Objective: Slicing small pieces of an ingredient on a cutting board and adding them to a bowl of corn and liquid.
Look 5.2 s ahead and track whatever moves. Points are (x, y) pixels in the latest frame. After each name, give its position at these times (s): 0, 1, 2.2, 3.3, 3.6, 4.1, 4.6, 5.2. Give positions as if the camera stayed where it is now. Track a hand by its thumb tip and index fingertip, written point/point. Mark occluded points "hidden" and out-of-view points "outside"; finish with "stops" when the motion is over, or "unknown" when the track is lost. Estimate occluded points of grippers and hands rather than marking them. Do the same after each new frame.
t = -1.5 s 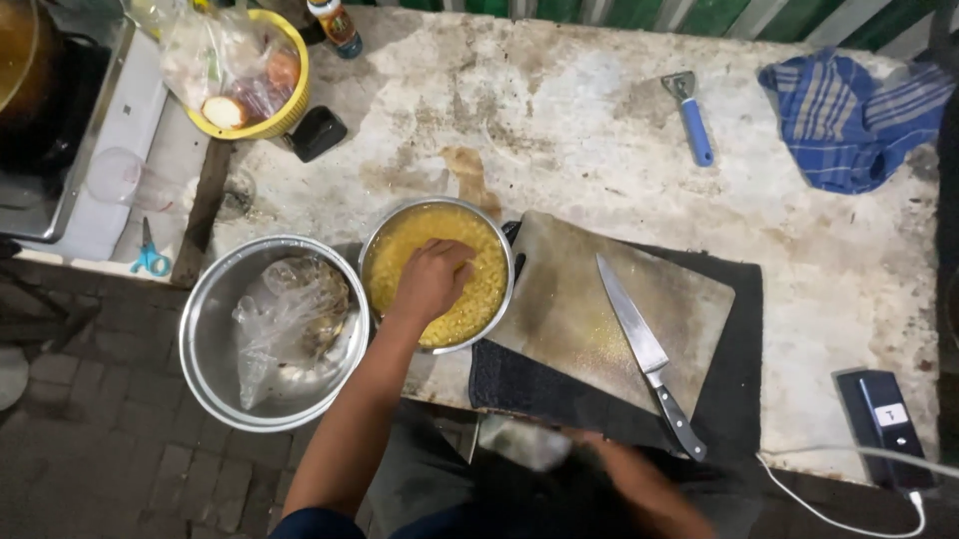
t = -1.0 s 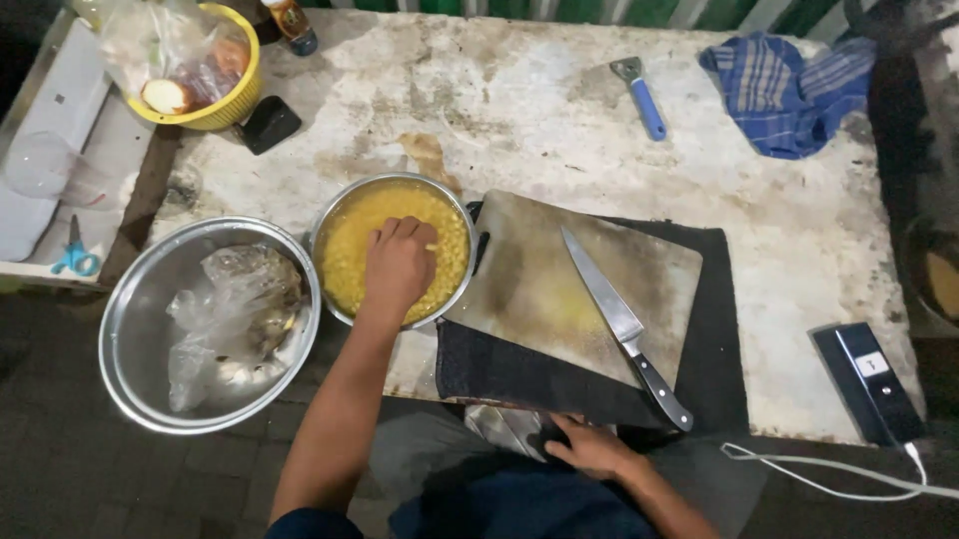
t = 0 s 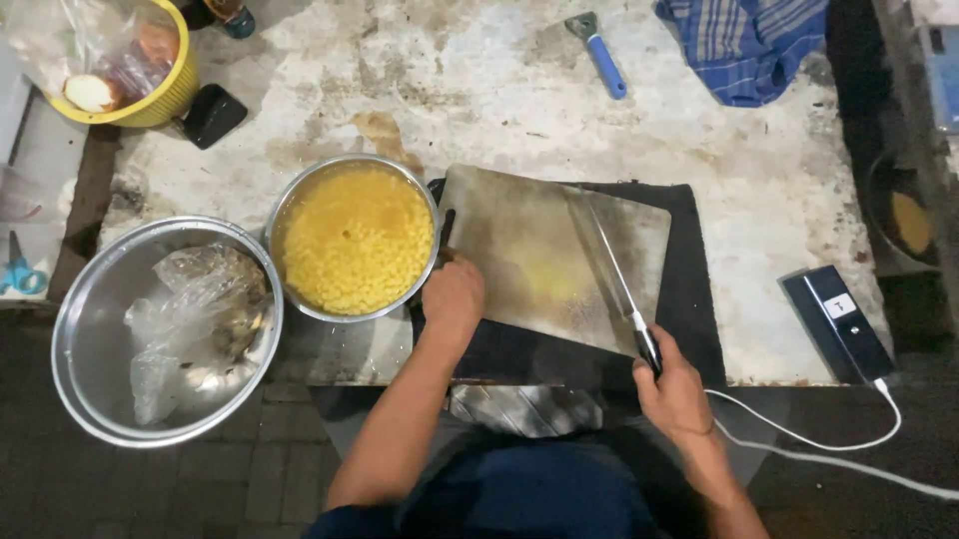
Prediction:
chef's knife with black handle: (629, 305) (687, 319) (582, 361) (579, 357) (589, 359) (587, 361) (623, 376) (594, 367)
stained plastic cutting board: (551, 264) (553, 286) stops
yellow potato piece: hidden (511, 297) (542, 302) (550, 307) (548, 304) (554, 300) (560, 309) (546, 317)
left hand: (465, 269)/(462, 276) (510, 309)/(516, 291) (542, 319)/(545, 309) (536, 311)/(541, 308) (533, 309)/(535, 307) (533, 310)/(538, 305) (551, 322)/(570, 293) (553, 332)/(540, 311)
right hand: (638, 360)/(651, 325) (666, 388)/(678, 353) (603, 424)/(591, 368) (601, 398)/(585, 346) (615, 409)/(602, 354) (600, 400)/(591, 344) (631, 422)/(637, 370) (612, 429)/(606, 370)

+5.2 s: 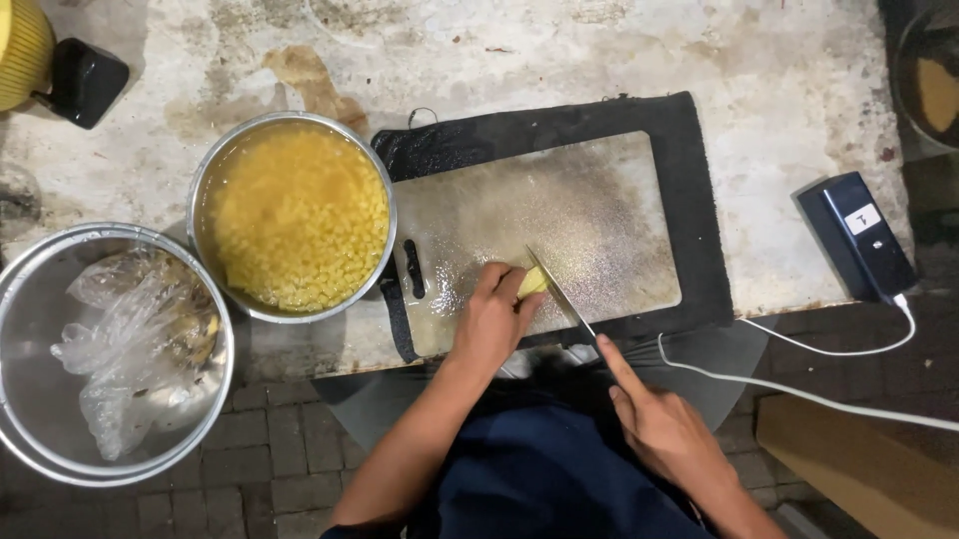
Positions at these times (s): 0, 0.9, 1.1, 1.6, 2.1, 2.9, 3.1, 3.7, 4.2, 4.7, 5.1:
chef's knife with black handle: (590, 332) (590, 333) (587, 340) (587, 331) (578, 335) (578, 333) (579, 345) (581, 336) (585, 346) (587, 341) (574, 345)
left hand: (542, 298)/(525, 275) (535, 299)/(525, 276) (534, 299)/(526, 276) (534, 307)/(523, 278) (528, 305)/(520, 281) (524, 309)/(515, 284) (524, 308)/(515, 287) (523, 309)/(518, 288) (524, 304)/(541, 252) (528, 312)/(519, 266) (531, 314)/(512, 245)
right hand: (614, 397)/(604, 333) (615, 385)/(601, 320) (614, 393)/(600, 330) (613, 387)/(598, 320) (602, 384)/(588, 318) (604, 390)/(591, 322) (609, 401)/(594, 334) (601, 380)/(588, 316) (599, 389)/(597, 325) (602, 385)/(594, 323) (586, 390)/(582, 324)

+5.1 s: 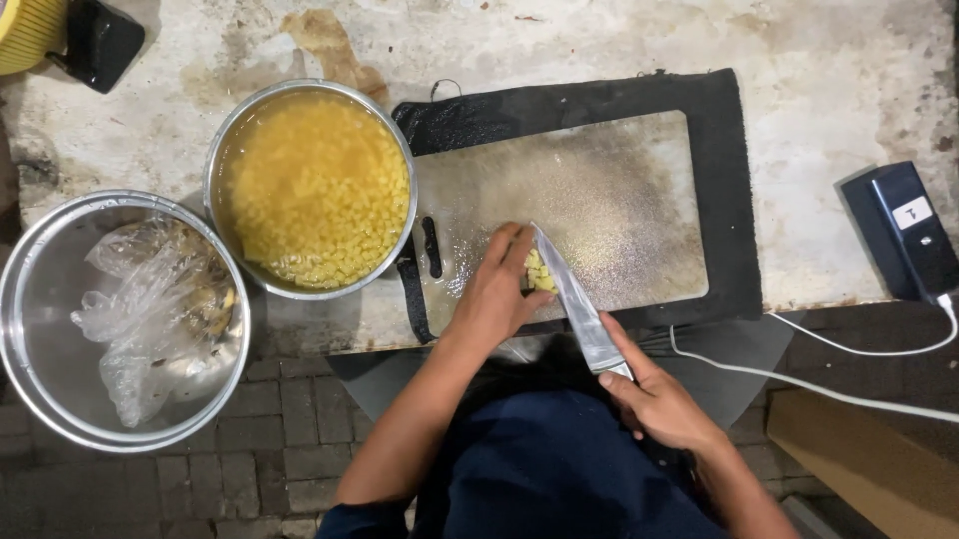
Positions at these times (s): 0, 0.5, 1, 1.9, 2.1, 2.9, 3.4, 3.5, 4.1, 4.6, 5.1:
chef's knife with black handle: (593, 332) (580, 330) (549, 316) (617, 313) (621, 320) (621, 311) (616, 305) (611, 312) (606, 325) (603, 332) (600, 341)
yellow potato piece: (539, 273) (538, 281) (510, 265) hidden hidden hidden hidden hidden hidden hidden hidden
left hand: (550, 299)/(534, 227) (547, 299)/(536, 253) (516, 285)/(495, 241) (350, 153)/(384, 137) (342, 153)/(371, 144) (361, 169)/(357, 187) (534, 267)/(536, 247) (544, 270)/(549, 253) (537, 279)/(538, 263) (527, 283)/(530, 270) (524, 285)/(527, 276)
right hand: (603, 379)/(602, 311) (591, 370)/(584, 307) (571, 362)/(553, 298) (633, 369)/(630, 293) (638, 374)/(636, 300) (633, 369)/(636, 305) (639, 367)/(632, 306) (640, 375)/(628, 314) (643, 390)/(624, 330) (644, 395)/(621, 335) (642, 406)/(617, 345)

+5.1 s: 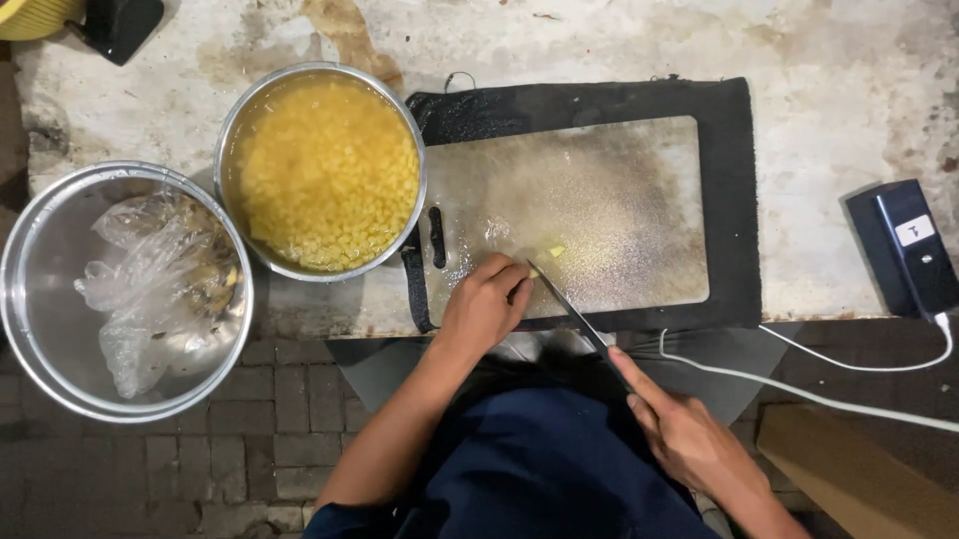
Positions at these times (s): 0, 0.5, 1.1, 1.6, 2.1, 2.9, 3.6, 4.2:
chef's knife with black handle: (598, 341) (592, 349) (603, 343) (567, 333) (551, 310) (587, 332) (610, 329) (606, 339)
small yellow potato piece: hidden hidden hidden hidden hidden hidden (496, 246) (547, 270)
left hand: (526, 281)/(530, 273) (526, 283)/(528, 273) (544, 269)/(564, 248) (513, 250)/(513, 237) (315, 200)/(302, 221) (316, 184)/(351, 165) (476, 253)/(488, 255) (530, 278)/(544, 277)
right hand: (637, 408)/(615, 346) (629, 411)/(610, 347) (626, 388)/(624, 331) (588, 372)/(579, 314) (575, 355)/(558, 290) (606, 381)/(599, 316) (625, 381)/(624, 317) (638, 407)/(622, 344)

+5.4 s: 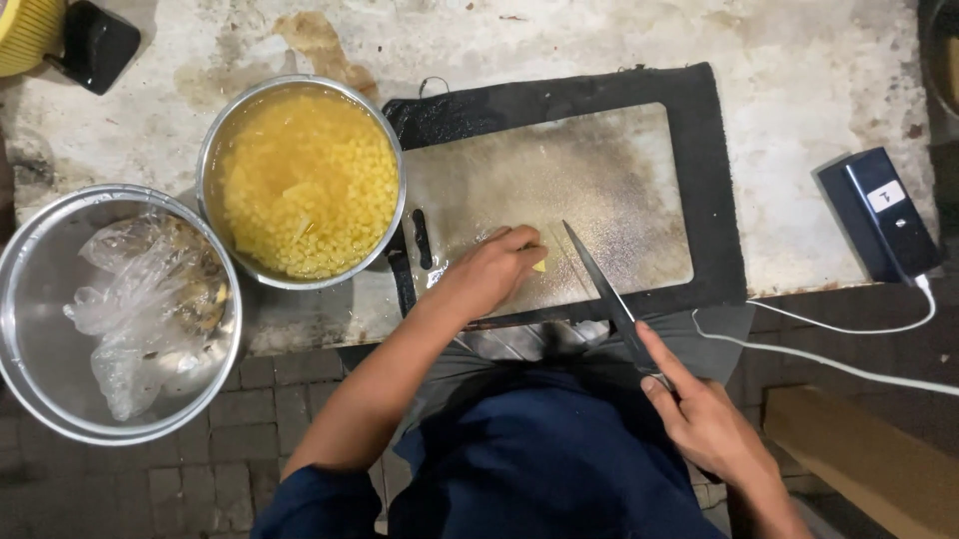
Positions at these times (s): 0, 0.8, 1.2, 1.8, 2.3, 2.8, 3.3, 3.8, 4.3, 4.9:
chef's knife with black handle: (625, 320) (588, 327) (583, 332) (582, 336) (591, 344) (539, 322) (564, 312) (609, 345) (599, 363) (574, 355)
small yellow potato piece: (538, 265) (528, 269) (531, 266) (530, 263) (500, 248) (468, 232) hidden hidden hidden hidden
flat yellow potato slice: hidden hidden hidden hidden hidden hidden hidden (287, 184) (503, 240) (491, 236)
left hand: (533, 270)/(544, 253) (528, 279)/(524, 259) (526, 280)/(525, 265) (522, 278)/(523, 270) (530, 278)/(547, 259) (474, 252)/(474, 243) (282, 198)/(269, 207) (260, 195)/(278, 185) (485, 245)/(503, 228) (493, 271)/(505, 258)
right hand: (649, 382)/(638, 319) (621, 388)/(605, 327) (615, 392)/(596, 329) (613, 393)/(594, 334) (609, 385)/(603, 325) (562, 361)/(544, 302) (585, 357)/(573, 294) (630, 385)/(619, 322) (623, 402)/(612, 340) (601, 393)/(588, 333)

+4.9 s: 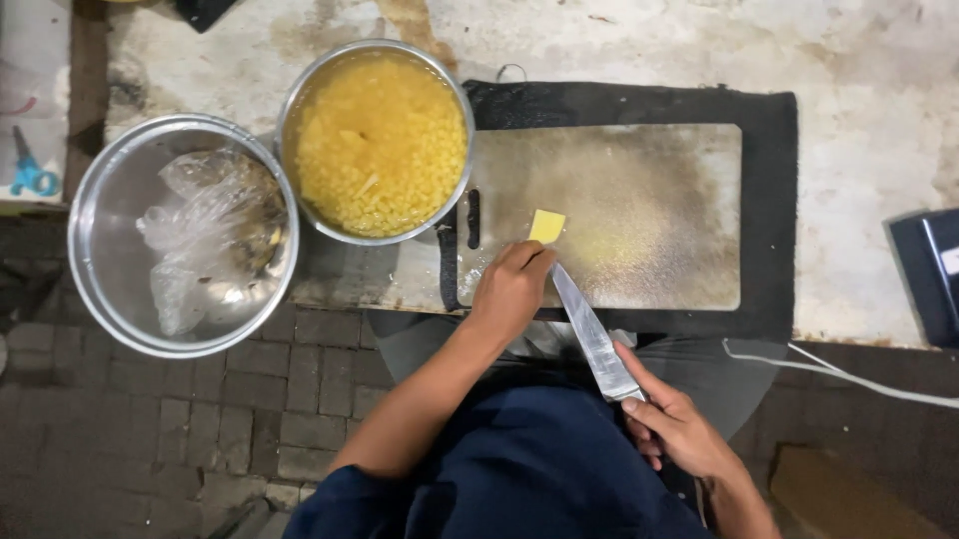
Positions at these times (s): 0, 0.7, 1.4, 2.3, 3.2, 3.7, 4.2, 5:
chef's knife with black handle: (604, 361) (587, 349) (644, 344) (636, 335) (623, 329) (623, 330) (623, 328) (632, 327)
left hand: (538, 264)/(552, 253) (501, 232)/(506, 233) (513, 269)/(525, 266) (484, 284)/(509, 259) (461, 282)/(486, 257) (462, 253)/(471, 245) (449, 257)/(469, 246) (382, 185)/(400, 175)
right hand: (626, 403)/(621, 342) (609, 395)/(601, 326) (657, 392)/(663, 325) (647, 384)/(651, 316) (636, 383)/(638, 317) (634, 382)/(637, 316) (634, 379)/(637, 313) (641, 379)/(647, 312)

